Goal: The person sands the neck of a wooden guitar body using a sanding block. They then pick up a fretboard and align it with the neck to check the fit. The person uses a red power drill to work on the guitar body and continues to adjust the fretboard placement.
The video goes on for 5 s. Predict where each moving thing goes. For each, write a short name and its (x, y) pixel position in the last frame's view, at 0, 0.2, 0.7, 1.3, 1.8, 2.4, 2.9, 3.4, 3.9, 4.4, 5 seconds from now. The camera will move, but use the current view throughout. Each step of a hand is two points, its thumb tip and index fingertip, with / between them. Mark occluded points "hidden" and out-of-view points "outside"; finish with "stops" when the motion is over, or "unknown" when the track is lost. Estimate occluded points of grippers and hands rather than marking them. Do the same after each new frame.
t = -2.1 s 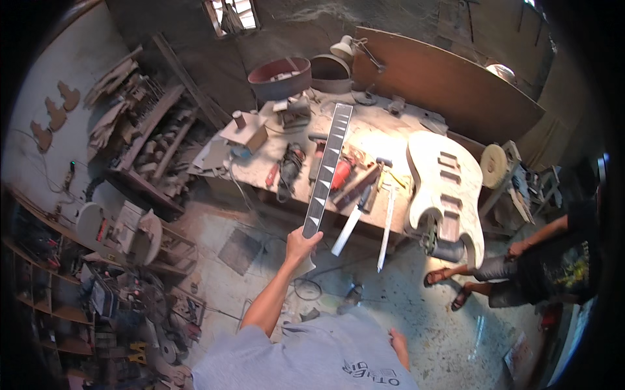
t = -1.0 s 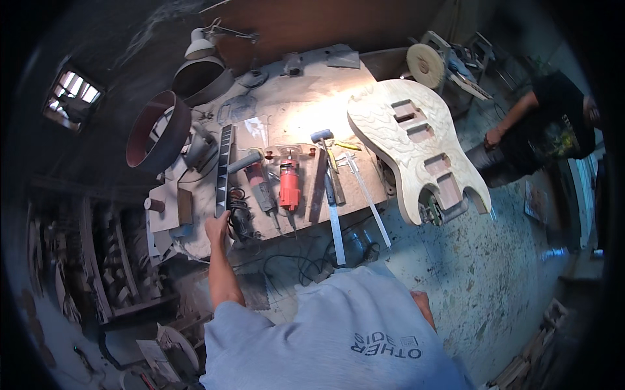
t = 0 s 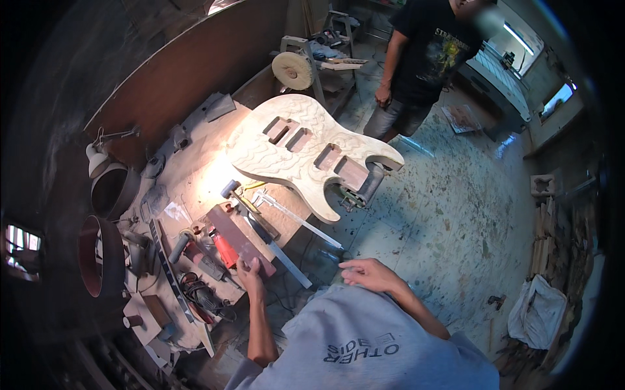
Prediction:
long wooden sanding block: (240, 241) (254, 234) (415, 161) (381, 151) (366, 176) (394, 171) (401, 175) (404, 171) (416, 176) (404, 175) (412, 184)
pale wooden guitar body: (311, 151) (311, 151) (311, 151) (295, 143) (292, 129) (318, 126) (314, 122) (316, 111) (314, 109) (316, 116) (313, 114)
left hand: (256, 258)/(248, 251) (274, 262)/(267, 252) (283, 223)/(288, 222) (284, 173)/(293, 180) (331, 110)/(308, 144) (365, 97)/(345, 93) (378, 95)/(354, 104) (384, 88)/(365, 97) (382, 87)/(362, 96) (380, 86)/(361, 94) (371, 92)/(348, 103)
right hand: (344, 275)/(340, 264) (320, 269)/(313, 242) (405, 174)/(402, 160) (381, 165)/(380, 150) (360, 186)/(353, 178) (384, 169)/(379, 147) (383, 162)/(369, 146) (373, 147)/(361, 138) (382, 153)/(370, 146) (371, 146)/(360, 140) (378, 160)/(362, 152)

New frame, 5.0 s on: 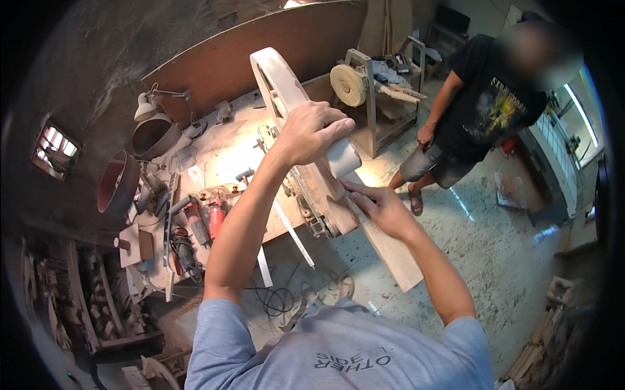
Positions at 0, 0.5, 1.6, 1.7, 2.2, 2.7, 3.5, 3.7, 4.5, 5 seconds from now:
long wooden sanding block: (384, 234) (366, 221) (372, 233) (377, 237) (373, 234) (370, 224) (373, 230) (368, 218) (377, 232) (374, 232)
left hand: (351, 123)/(337, 129) (344, 123)/(328, 135) (341, 125)/(331, 138) (339, 124)/(329, 136) (339, 122)/(324, 134) (339, 120)/(328, 133) (337, 118)/(325, 129) (339, 117)/(328, 127) (337, 118)/(323, 128) (331, 123)/(320, 130)
right hand: (354, 196)/(344, 182) (338, 183)/(330, 172) (345, 194)/(336, 179) (346, 200)/(337, 185) (344, 193)/(335, 180) (340, 183)/(331, 173) (346, 193)/(338, 182) (337, 177)/(330, 167) (344, 194)/(338, 181) (343, 190)/(334, 178)

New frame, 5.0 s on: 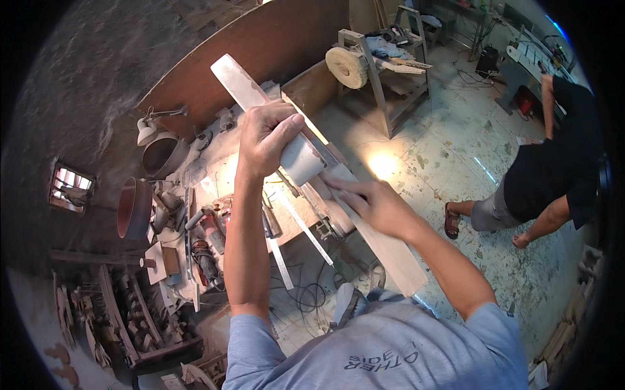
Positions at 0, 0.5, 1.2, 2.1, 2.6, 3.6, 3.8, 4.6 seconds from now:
long wooden sanding block: (380, 232) (369, 216) (382, 232) (382, 225) (382, 230) (378, 214) (380, 230) (375, 225)
right hand: (339, 189)/(329, 176) (332, 178)/(322, 167) (340, 196)/(327, 182) (338, 190)/(328, 178) (339, 193)/(326, 180) (333, 177)/(325, 167) (340, 193)/(332, 183) (336, 184)/(329, 171)

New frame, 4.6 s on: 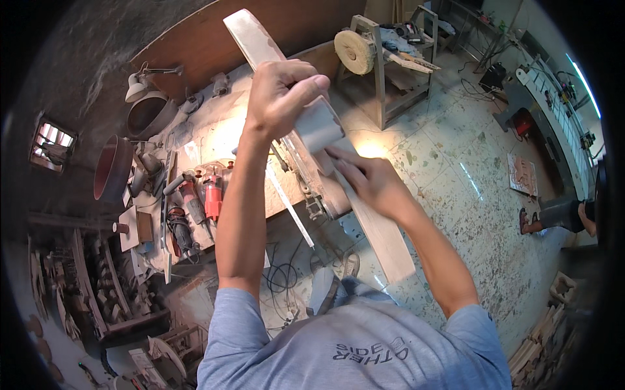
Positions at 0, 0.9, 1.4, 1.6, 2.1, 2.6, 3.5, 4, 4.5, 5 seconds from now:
long wooden sanding block: (374, 214) (380, 221) (376, 217) (374, 208) (372, 202) (400, 249) (359, 230) (394, 228) (400, 235) (425, 267)
pale wooden guitar body: (291, 102) (289, 104) (286, 105) (293, 100) (292, 97) (280, 108) (247, 145) (297, 141) stops
left hand: (324, 86)/(310, 94) (325, 85)/(308, 95) (317, 85)/(305, 98) (325, 76)/(310, 90) (322, 81)/(316, 96) (298, 92)/(301, 101) (209, 188)/(216, 165) (254, 184)/(267, 167) (255, 187)/(241, 176) (338, 194)/(327, 188)
right hand: (340, 166)/(333, 151) (343, 170)/(333, 155) (344, 177)/(335, 164) (338, 153)/(330, 141) (331, 151)/(324, 140) (371, 207)/(360, 191) (334, 212)/(345, 180) (373, 211)/(386, 181) (386, 219)/(400, 191) (422, 247)/(433, 230)

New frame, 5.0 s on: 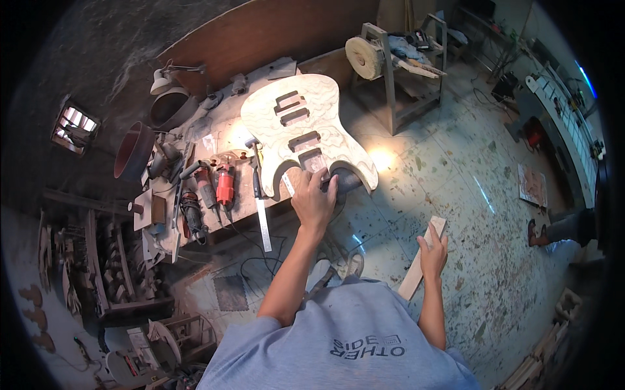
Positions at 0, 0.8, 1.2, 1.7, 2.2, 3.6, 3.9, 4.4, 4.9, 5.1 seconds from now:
long wooden sanding block: (422, 259) (423, 262) (421, 263) (419, 263) (421, 263) (418, 262) (417, 263) (433, 258) (345, 217) (344, 214)
left hand: (334, 178)/(325, 171) (324, 189)/(314, 159) (320, 177)/(316, 155) (315, 170)/(320, 154) (317, 162)/(321, 151) (321, 195)/(319, 188) (304, 166)/(295, 170) (274, 164)/(271, 163) (284, 158)/(279, 152) (287, 159)/(284, 155)
right hand: (419, 239)/(431, 223) (422, 242)/(432, 228) (419, 244)/(426, 228) (415, 244)/(422, 228) (414, 247)/(423, 232) (413, 245)/(419, 229) (416, 247)/(425, 230) (439, 239)/(431, 205) (335, 194)/(328, 174) (333, 188)/(325, 175)

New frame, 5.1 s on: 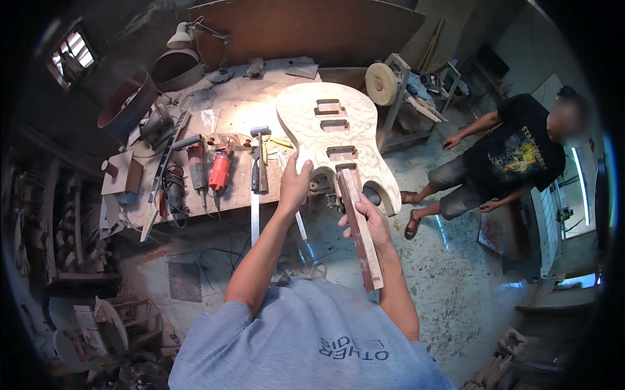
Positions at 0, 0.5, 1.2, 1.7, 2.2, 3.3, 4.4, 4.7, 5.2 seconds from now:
left hand: (308, 162)/(300, 156) (324, 171)/(300, 145) stops
right hand: (358, 204)/(347, 188) (347, 195)/(345, 190) (349, 194)/(364, 192) (350, 195)/(365, 193) (351, 195)/(366, 189) (352, 195)/(366, 191) (351, 196)/(366, 197) stops

